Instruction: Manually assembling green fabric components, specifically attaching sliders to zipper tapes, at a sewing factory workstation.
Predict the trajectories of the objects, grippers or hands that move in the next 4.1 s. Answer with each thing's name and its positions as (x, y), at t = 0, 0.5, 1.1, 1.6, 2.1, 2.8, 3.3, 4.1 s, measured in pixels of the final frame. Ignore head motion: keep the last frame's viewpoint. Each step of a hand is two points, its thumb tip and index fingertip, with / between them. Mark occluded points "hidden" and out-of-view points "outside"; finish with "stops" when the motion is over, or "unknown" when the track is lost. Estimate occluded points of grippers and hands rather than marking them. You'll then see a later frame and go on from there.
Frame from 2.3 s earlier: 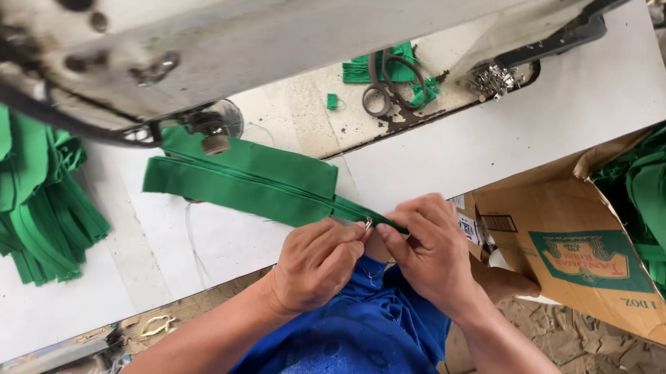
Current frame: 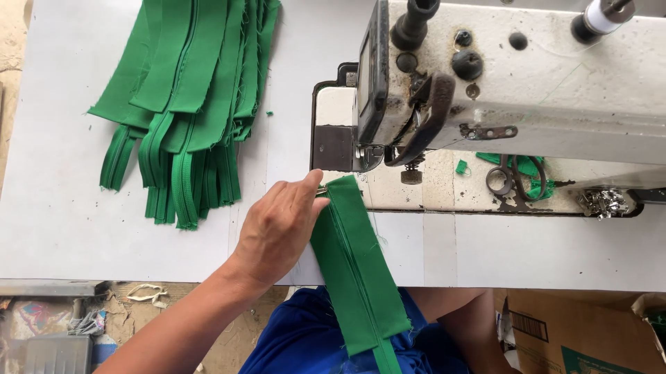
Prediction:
green fabric zipper panel: (357, 265) (358, 264) (192, 36) (267, 63) stops
green fabric zipper panel: hidden hidden hidden hidden outside outside outside (413, 273)
left hand: (324, 198)/(320, 176) (328, 201)/(324, 193) (200, 5)/outside (290, 160)/(285, 155) (527, 275)/(519, 262) (562, 272)/(551, 270) outside/(556, 356) (418, 315)/(418, 212)

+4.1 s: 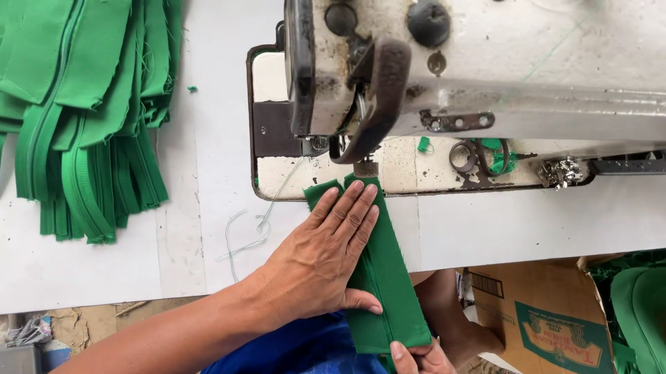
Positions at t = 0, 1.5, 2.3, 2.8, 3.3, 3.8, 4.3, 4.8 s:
green fabric zipper panel: (377, 268) (343, 213) (332, 208) (337, 206) (347, 208) (338, 207) (331, 207) (331, 205)
small metal zipper slider: hidden hidden hidden hidden (507, 212) (514, 233) (515, 238) (505, 232)
left hand: (382, 317)/(379, 206) (478, 215)/(501, 215) (500, 220)/(505, 222) (507, 220)/(512, 226) (499, 209)/(504, 212) (497, 220)/(509, 209) (494, 232)/(514, 210) (496, 232)/(515, 209)
right hand: (397, 347)/(398, 354) (542, 179)/(552, 173) (537, 230)/(545, 221) (504, 238)/(503, 229) (510, 218)/(507, 222) (505, 237)/(509, 222) (518, 243)/(522, 236) (513, 236)/(509, 231)

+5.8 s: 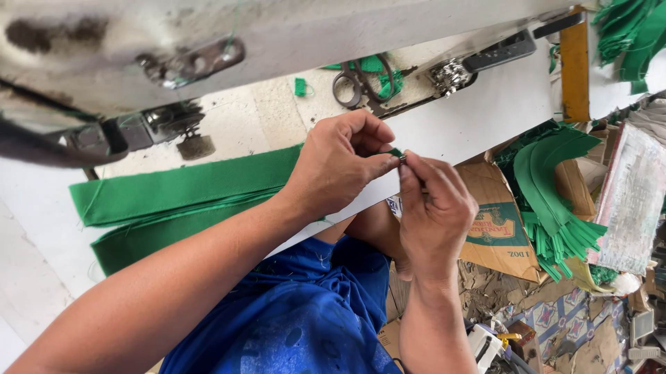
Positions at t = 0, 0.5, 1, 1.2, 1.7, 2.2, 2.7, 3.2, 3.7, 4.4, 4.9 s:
green fabric zipper panel: (198, 201) (207, 204) (226, 196) (225, 198) (209, 197) (202, 199) (200, 203) (187, 204) stops
small metal zipper slider: (403, 159) (399, 160) (404, 156) (405, 158) (398, 155) (385, 159) (378, 161) (382, 163) stops
left hand: (391, 160)/(392, 142) (388, 159)/(392, 140) (396, 160)/(392, 147) (399, 160)/(396, 146) (386, 157)/(392, 154) (379, 159)/(390, 120) (368, 165)/(380, 124) (371, 160)/(390, 120) (372, 162)/(388, 115) (370, 154)/(368, 133) (371, 159)/(376, 136)
right hand: (410, 163)/(407, 153) (402, 163)/(405, 150) (406, 161)/(409, 147) (410, 163)/(409, 148) (404, 162)/(401, 149) (395, 164)/(389, 155) (386, 163)/(380, 153) (382, 168)/(381, 159) (387, 169)/(392, 163) (383, 173)/(395, 158) (391, 169)/(395, 157)

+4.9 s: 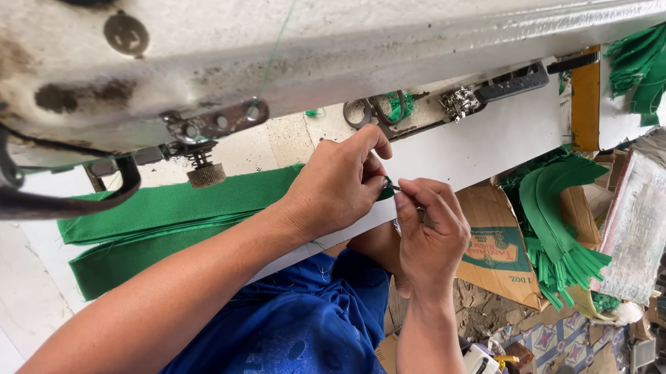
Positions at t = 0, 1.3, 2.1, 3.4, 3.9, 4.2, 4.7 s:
green fabric zipper panel: (193, 220) (195, 219) (216, 204) (258, 202) (253, 209) (238, 208) (226, 204)
small metal zipper slider: (393, 187) hidden (383, 212) hidden hidden (386, 213) (390, 221)
left hand: (379, 180)/(386, 158) (385, 176)/(391, 171) (365, 218)/(355, 224) (381, 217)/(387, 226) (375, 210)/(371, 202) (376, 210)/(373, 196) (379, 213)/(384, 196)
right hand: (400, 193)/(404, 181) (394, 183)/(390, 189) (396, 241)/(393, 229) (384, 237)/(386, 231) (399, 229)/(395, 228) (402, 221)/(404, 215) (390, 216)/(390, 216)

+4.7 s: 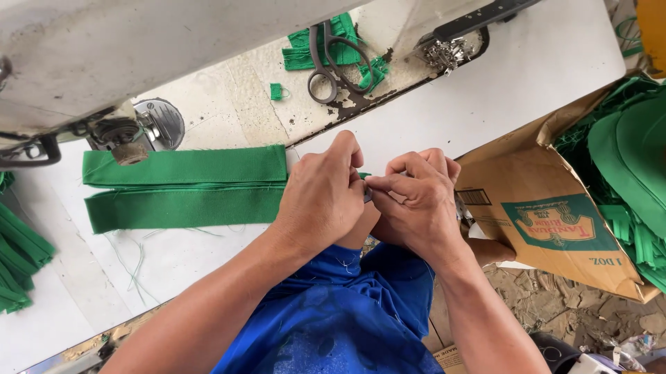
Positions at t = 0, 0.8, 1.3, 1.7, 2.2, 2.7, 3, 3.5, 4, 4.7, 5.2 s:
green fabric zipper panel: (193, 187) (196, 194) (182, 188) (184, 180) (183, 177) (182, 177) (187, 179) (192, 180) (192, 183) (195, 177) (191, 184)
small metal zipper slider: (367, 191) (371, 216) (356, 234) (355, 230) hidden hidden hidden hidden hidden hidden hidden
left hand: (356, 185)/(355, 165) (360, 216)/(352, 208) (351, 233)/(351, 211) (348, 233)/(348, 208) (340, 225)/(340, 207) (335, 218)/(332, 195) (342, 186)/(343, 163) (361, 161)/(362, 139) (358, 160)/(361, 139) (362, 162)/(363, 134) (327, 167)/(317, 138)
right hand: (368, 187)/(368, 186) (379, 229)/(376, 217) (364, 235)/(355, 236) (370, 233)/(363, 239) (355, 217)/(365, 244) (356, 219)/(358, 239) (373, 189)/(370, 199) (379, 167)/(392, 183) (383, 164)/(390, 167) (382, 175)/(382, 176) (389, 191)/(388, 143)

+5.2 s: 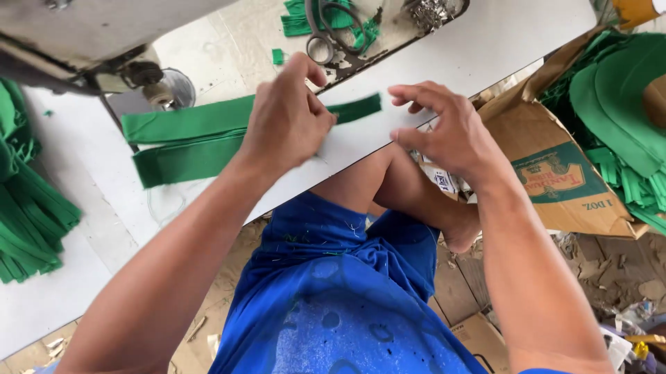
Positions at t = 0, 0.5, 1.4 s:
green fabric zipper panel: (208, 138) (213, 158) (191, 169)
left hand: (331, 121)/(320, 90) (314, 210)/(301, 187) (266, 255)/(241, 253)
right hand: (389, 136)/(385, 93) (328, 213)/(324, 203) (301, 254)/(302, 252)

